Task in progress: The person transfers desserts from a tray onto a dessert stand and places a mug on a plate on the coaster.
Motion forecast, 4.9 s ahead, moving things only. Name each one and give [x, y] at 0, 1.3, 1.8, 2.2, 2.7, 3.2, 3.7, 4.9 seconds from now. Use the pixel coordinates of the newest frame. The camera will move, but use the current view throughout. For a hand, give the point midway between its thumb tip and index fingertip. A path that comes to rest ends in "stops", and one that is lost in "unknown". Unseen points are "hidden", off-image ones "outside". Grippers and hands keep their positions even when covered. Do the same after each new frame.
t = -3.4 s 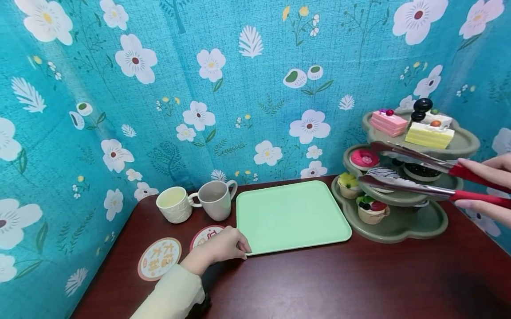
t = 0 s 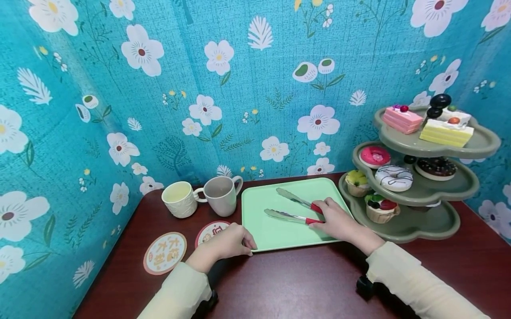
red-rimmed round coaster: [214, 236] [214, 236] [214, 236] [214, 241] [214, 242] [216, 250] [223, 260] [252, 279]
left hand: [257, 253] [227, 246] [208, 238] [208, 230] [213, 229] [214, 238] [219, 249] [243, 279]
right hand: [315, 215] [315, 221] [275, 236] [241, 257] [239, 256] [245, 265] [256, 272] [286, 275]

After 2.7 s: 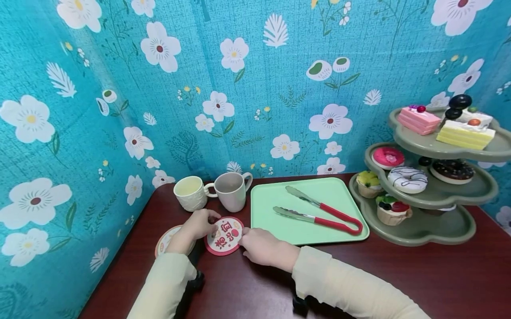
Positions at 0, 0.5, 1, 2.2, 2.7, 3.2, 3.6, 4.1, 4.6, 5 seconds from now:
red-rimmed round coaster: [224, 236] [227, 244] [233, 254] [261, 274] [282, 277] [303, 277] [312, 278] [323, 280] [338, 279] [352, 280]
left hand: [222, 224] [224, 233] [228, 244] [252, 274] [270, 275] [292, 273] [300, 273] [312, 275] [326, 275] [337, 278]
right hand: [248, 251] [254, 261] [264, 268] [294, 272] [308, 271] [319, 267] [329, 264] [337, 266] [351, 265] [364, 266]

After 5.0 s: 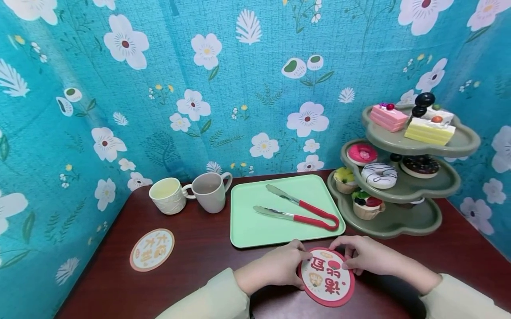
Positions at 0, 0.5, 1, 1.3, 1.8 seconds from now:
red-rimmed round coaster: [327, 276] [344, 278] [356, 276] [367, 275] [383, 273]
left hand: [314, 274] [326, 274] [313, 250] [294, 240] [262, 232]
right hand: [340, 261] [357, 259] [369, 258] [380, 258] [397, 256]

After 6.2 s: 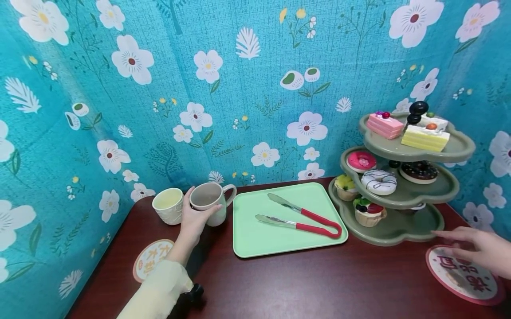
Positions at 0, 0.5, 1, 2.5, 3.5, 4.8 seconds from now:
gray mug: [209, 204] [208, 210] [206, 214] [236, 229] [273, 243] [293, 246]
left hand: [209, 196] [209, 202] [208, 206] [240, 223] [277, 237] [296, 237]

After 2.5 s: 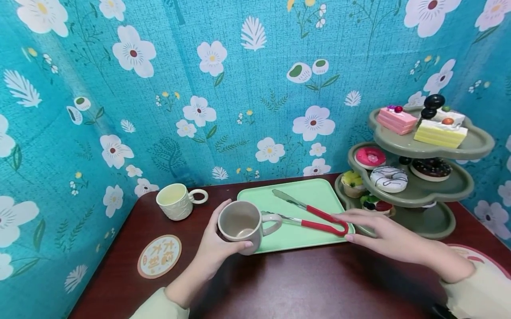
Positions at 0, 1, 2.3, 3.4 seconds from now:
gray mug: [241, 227] [279, 242] [299, 245] [359, 229]
left hand: [245, 220] [283, 236] [303, 236] [241, 226]
right hand: [344, 230] [327, 236] [337, 248] [401, 239]

